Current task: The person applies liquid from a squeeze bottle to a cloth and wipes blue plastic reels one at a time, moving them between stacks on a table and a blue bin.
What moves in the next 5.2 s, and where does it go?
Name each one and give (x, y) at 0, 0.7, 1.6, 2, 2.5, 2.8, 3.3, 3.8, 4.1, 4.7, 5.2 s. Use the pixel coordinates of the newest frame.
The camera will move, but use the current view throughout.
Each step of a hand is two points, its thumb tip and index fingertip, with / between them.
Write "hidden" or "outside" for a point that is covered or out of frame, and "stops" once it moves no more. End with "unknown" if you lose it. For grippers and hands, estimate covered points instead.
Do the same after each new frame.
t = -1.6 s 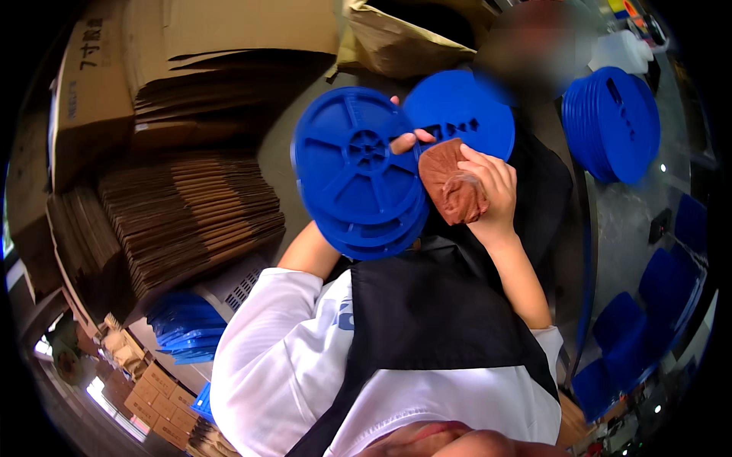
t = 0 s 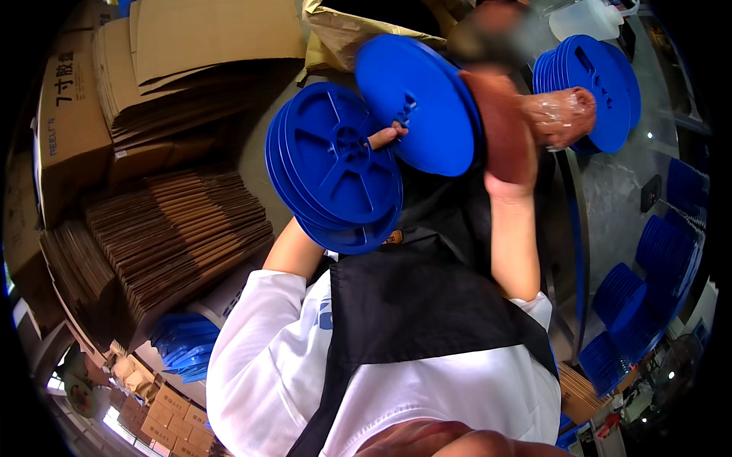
brown cloth pad: (524, 121) (417, 174) (368, 138) (503, 125) (420, 173) (387, 84) (625, 221) (618, 217) stops
stack of blue plastic reels: hidden hidden hidden (323, 166) (329, 145) (342, 161) (349, 154) (429, 139) (501, 140) (609, 89) (594, 77)
blue plastic reel: hidden hidden hidden (335, 233) (346, 224) (348, 240) (343, 225) (353, 173) (355, 173) (560, 62) outside
blue plastic reel: hidden hidden (443, 126) (429, 124) (351, 140) (357, 157) hidden hidden hidden hidden hidden
right hand: (486, 105)/(472, 85) (424, 173)/(431, 149) (397, 138)/(391, 112) (493, 120)/(501, 108) (399, 172)/(411, 147) (372, 122)/(385, 82) (617, 207)/(621, 200) (521, 221)/(537, 171) (530, 238)/(572, 176) (641, 117)/(636, 98) (641, 115)/(635, 99)

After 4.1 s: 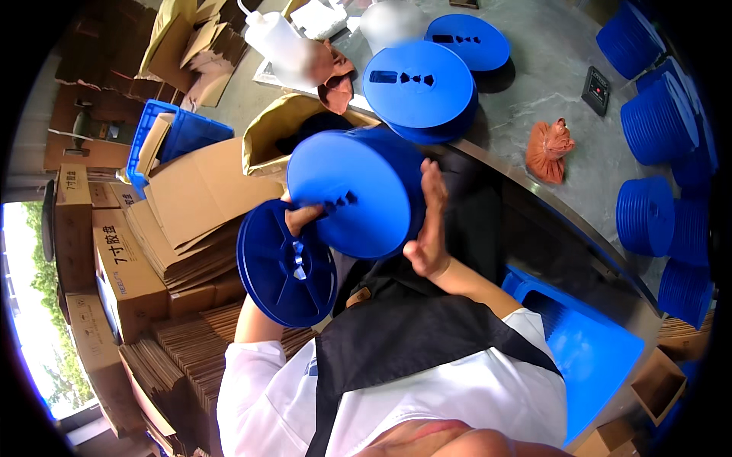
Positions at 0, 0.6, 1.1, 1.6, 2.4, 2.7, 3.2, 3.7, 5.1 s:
stack of blue plastic reels: (355, 192) (408, 74) (409, 75) (400, 62) stops
blue plastic reel: (286, 264) (334, 115) (274, 128) (291, 136) (454, 158) (435, 148) (417, 143) (406, 144) (418, 166)
left hand: (326, 203)/(327, 189) (384, 61)/(371, 70) (319, 69)/(316, 60) (315, 80)/(323, 77) (371, 154)/(435, 141) (350, 166)/(408, 145) (331, 167)/(387, 136) (327, 175)/(389, 142) (323, 183)/(390, 152)
right hand: (406, 244)/(427, 169) (462, 52)/(459, 41) (468, 49)/(466, 41) (446, 110)/(455, 56) (485, 161)/(530, 120) (400, 246)/(415, 184) (404, 238)/(407, 177) (398, 246)/(394, 186) (364, 204)/(350, 154)

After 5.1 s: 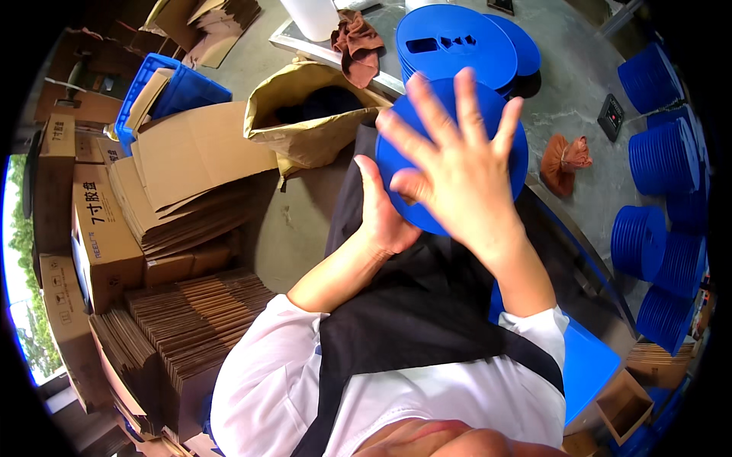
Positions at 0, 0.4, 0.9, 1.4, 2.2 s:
blue plastic reel: (452, 155) (424, 133) (423, 135) (443, 132) (450, 63)
left hand: (348, 153)/(421, 135) (327, 143)/(392, 115) (324, 150)/(387, 118) (320, 130)/(390, 103) (379, 29)/(408, 44)
right hand: (396, 184)/(389, 128) (481, 231)/(493, 168) (425, 222)/(441, 155) (568, 186)/(546, 103) (544, 97)/(513, 86)

